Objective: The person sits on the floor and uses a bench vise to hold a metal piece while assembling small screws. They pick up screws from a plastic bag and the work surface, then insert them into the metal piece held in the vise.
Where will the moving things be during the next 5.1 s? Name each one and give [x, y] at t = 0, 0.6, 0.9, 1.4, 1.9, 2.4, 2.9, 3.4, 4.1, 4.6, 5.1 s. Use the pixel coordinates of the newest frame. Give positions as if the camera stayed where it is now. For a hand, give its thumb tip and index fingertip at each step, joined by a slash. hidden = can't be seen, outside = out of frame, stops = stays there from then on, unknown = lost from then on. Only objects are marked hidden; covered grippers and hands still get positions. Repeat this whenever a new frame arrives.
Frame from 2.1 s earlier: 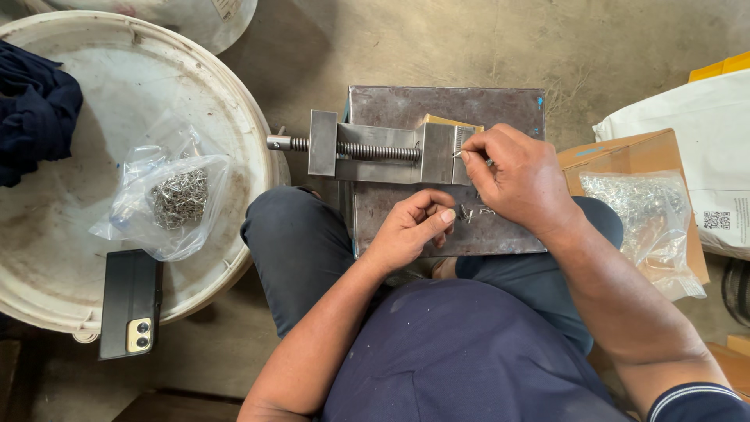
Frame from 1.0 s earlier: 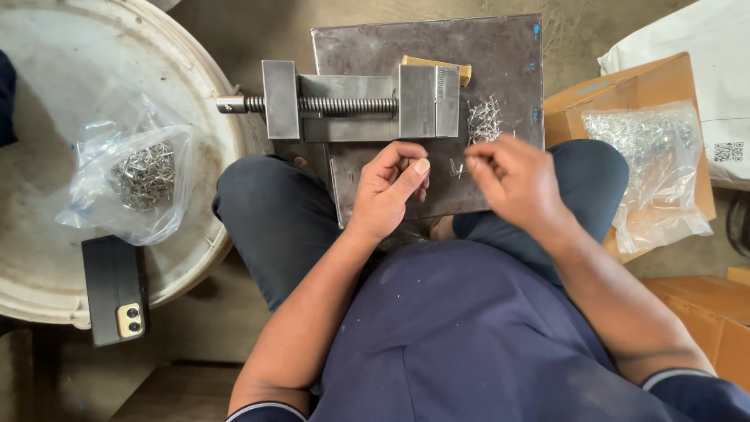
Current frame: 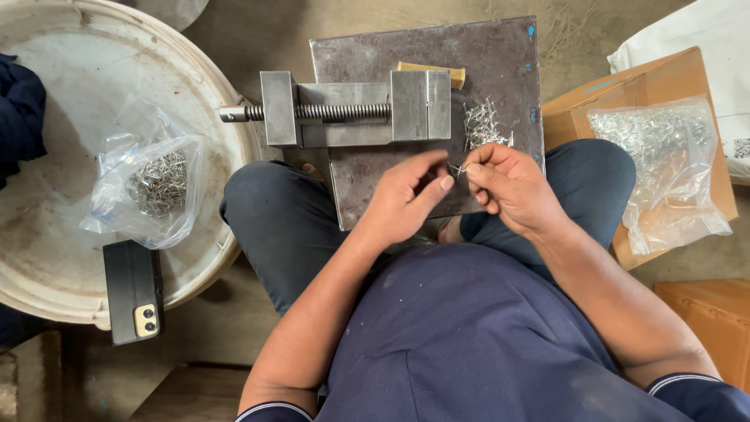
small bent metal pin: [458, 169] [443, 169] [441, 112] [438, 108] [437, 107] [438, 118] [458, 80] [444, 84] [445, 127] [436, 128] hidden
left hand: [443, 180]/[442, 162] [432, 175]/[438, 181] [436, 179]/[440, 174] [437, 178]/[442, 172] [438, 179]/[443, 172] [439, 178]/[442, 172] [439, 178]/[442, 171] [440, 179]/[444, 171] [437, 178]/[440, 171] [433, 176]/[436, 167] [432, 172]/[436, 167]
right hand: [472, 167]/[468, 170] [454, 168]/[456, 162] [449, 111]/[453, 107] [446, 106]/[452, 101] [446, 105]/[450, 104] [447, 117]/[448, 112] [473, 76]/[476, 68] [455, 82]/[458, 75] [453, 128]/[458, 121] [449, 131]/[449, 124] [475, 144]/[472, 131]

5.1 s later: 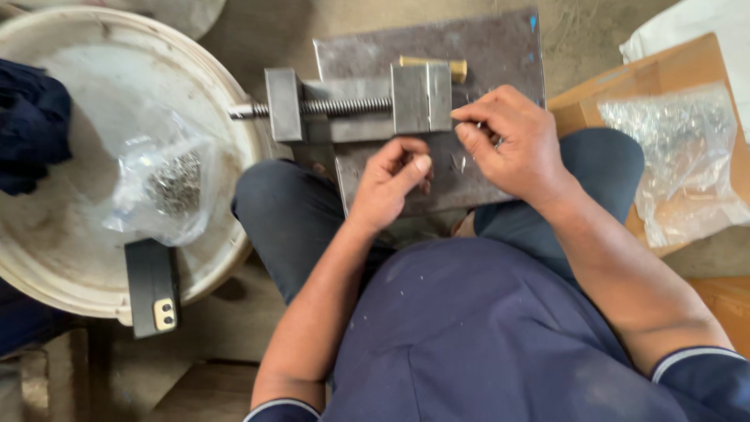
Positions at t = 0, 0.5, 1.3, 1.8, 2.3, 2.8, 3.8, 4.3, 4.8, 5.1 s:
small bent metal pin: [463, 164] [466, 161] [454, 157] [451, 162] [445, 161] [437, 123] hidden hidden hidden hidden
small bent metal pin: hidden hidden hidden hidden hidden hidden [436, 149] [440, 151] [438, 160] [429, 115]
left hand: [423, 158]/[427, 153] [431, 158]/[432, 151] [436, 162]/[434, 152] [443, 168]/[443, 147] [439, 168]/[441, 162] [430, 161]/[432, 149] [399, 151]/[402, 147] [431, 160]/[426, 151] [433, 167]/[435, 171] [425, 162]/[428, 161]
right hand: [462, 127]/[459, 114] [478, 162]/[478, 152] [459, 160]/[465, 158] [463, 152]/[461, 162] [459, 155]/[453, 157] [449, 122]/[453, 118] [442, 156]/[441, 146] [444, 151]/[451, 147] [444, 161]/[447, 155] [439, 116]/[443, 111]

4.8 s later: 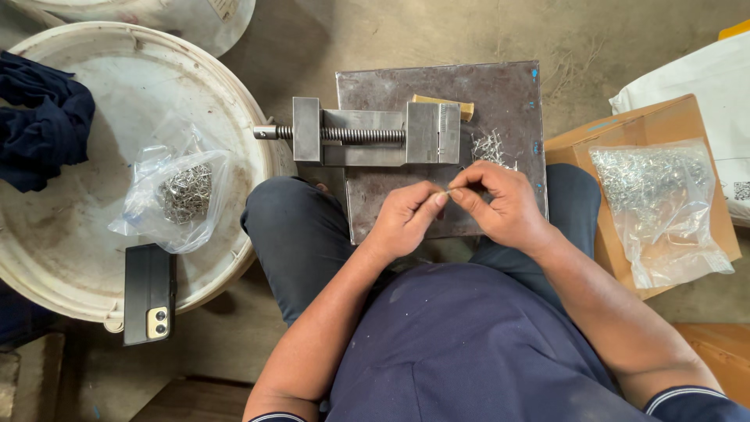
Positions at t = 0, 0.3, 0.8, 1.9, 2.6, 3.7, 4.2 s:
small bent metal pin: [448, 191] [444, 150] hidden hidden hidden hidden hidden
small bent metal pin: hidden hidden hidden [447, 190] [445, 154] hidden hidden
left hand: [443, 198]/[443, 202] [436, 192]/[438, 191] [435, 190]/[436, 188] [446, 198]/[448, 198] [442, 197]/[445, 190] [437, 193]/[436, 187] [440, 195]/[439, 186]
right hand: [454, 192]/[457, 188] [453, 152]/[458, 148] [465, 145]/[466, 135] [455, 187]/[453, 179] [454, 155]/[456, 150] [465, 193]/[462, 182] [454, 183]/[463, 182]

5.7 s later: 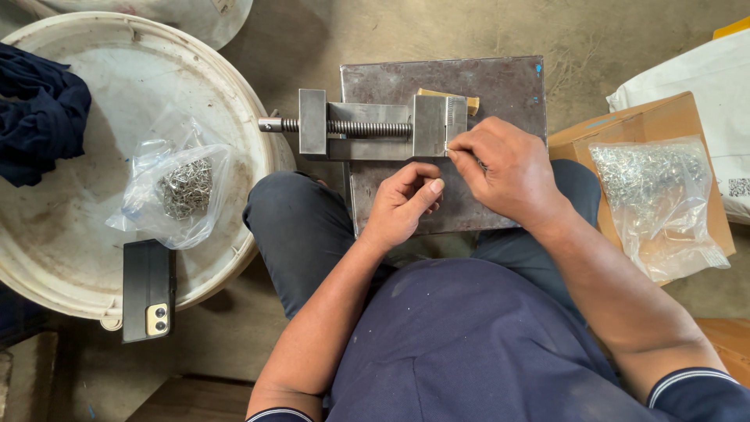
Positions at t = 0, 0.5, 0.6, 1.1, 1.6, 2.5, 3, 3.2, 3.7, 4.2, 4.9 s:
small bent metal pin: hidden [485, 179] [484, 175] [469, 190] [458, 196] [454, 176] [450, 152] [447, 151] hidden hidden hidden
left hand: [437, 185]/[440, 181] [435, 186]/[437, 180] [436, 187]/[439, 181] [440, 187]/[441, 181] [439, 189]/[441, 182] [441, 190]/[448, 194] [442, 191]/[445, 186] stops
right hand: [452, 152]/[456, 149] [491, 184]/[492, 173] [490, 183]/[492, 173] [479, 191]/[479, 185] [462, 199]/[462, 191] [465, 178]/[468, 173] [459, 153]/[462, 150] [457, 152]/[459, 146] [494, 190]/[496, 183] [473, 192]/[479, 193] [461, 191]/[472, 187]

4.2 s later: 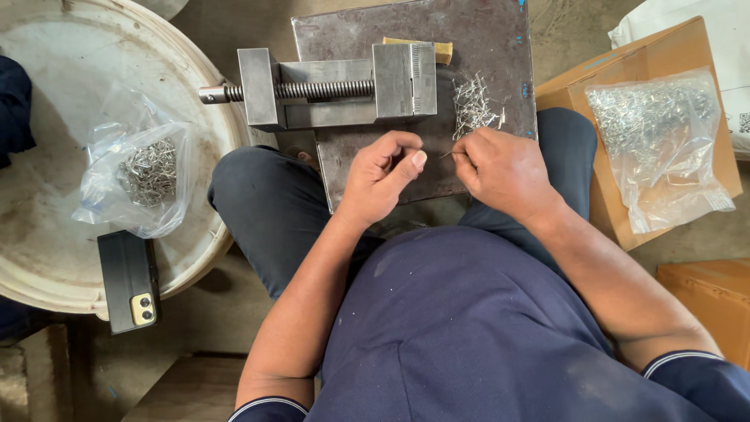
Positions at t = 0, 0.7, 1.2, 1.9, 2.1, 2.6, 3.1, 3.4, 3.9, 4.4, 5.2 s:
small bent metal pin: [446, 154] [440, 155] [433, 160] [422, 116] [420, 114] [422, 104] [423, 98] [422, 98] [422, 99] hidden hidden
left hand: [420, 159]/[421, 150] [420, 158]/[421, 146] [438, 168]/[432, 169] [424, 160]/[430, 152] [425, 161]/[429, 155] [427, 163]/[431, 155] [428, 163]/[431, 157] [428, 164]/[431, 157] [428, 162]/[431, 155] [423, 159]/[424, 149] [442, 156]/[435, 140]
right hand: [455, 154]/[461, 155] [442, 155]/[453, 149] [441, 153]/[445, 151] [430, 116]/[437, 113] [429, 116]/[434, 111] [430, 104]/[436, 99] [431, 97]/[436, 94] [430, 96]/[435, 94] [430, 101]/[435, 96] [489, 100]/[485, 87] [460, 155]/[463, 150]

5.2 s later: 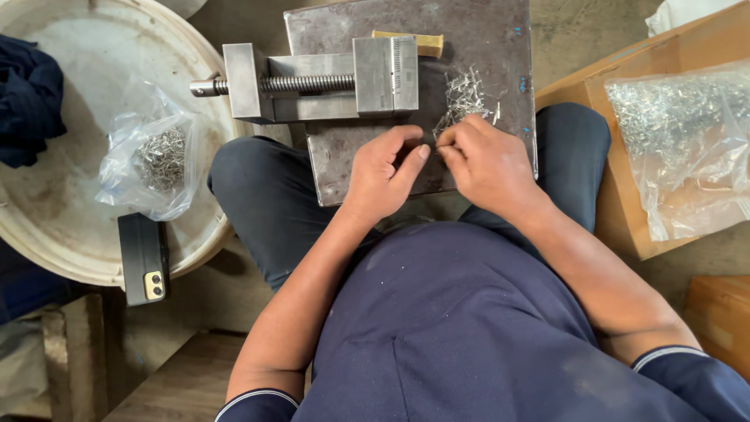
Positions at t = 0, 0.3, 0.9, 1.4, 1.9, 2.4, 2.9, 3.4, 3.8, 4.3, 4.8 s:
small bent metal pin: [437, 143] [455, 139] [447, 142] [429, 159] [402, 101] [399, 100] hidden hidden hidden hidden hidden
left hand: [424, 151]/[418, 135] [421, 155]/[417, 139] [418, 160]/[414, 144] [419, 163]/[419, 163] [408, 157]/[416, 147] [410, 159]/[415, 149] [404, 154]/[410, 144] [403, 152]/[409, 142] [406, 155]/[409, 143] [421, 168]/[424, 149] [415, 161]/[419, 166]
right hand: [444, 150]/[447, 145] [469, 141]/[470, 137] [459, 143]/[459, 138] [442, 155]/[440, 157] [416, 100]/[422, 95] [408, 97]/[413, 93] [456, 131]/[456, 122] [442, 150]/[445, 140] [430, 155]/[439, 147] [438, 149]/[438, 157] [435, 162]/[431, 153]

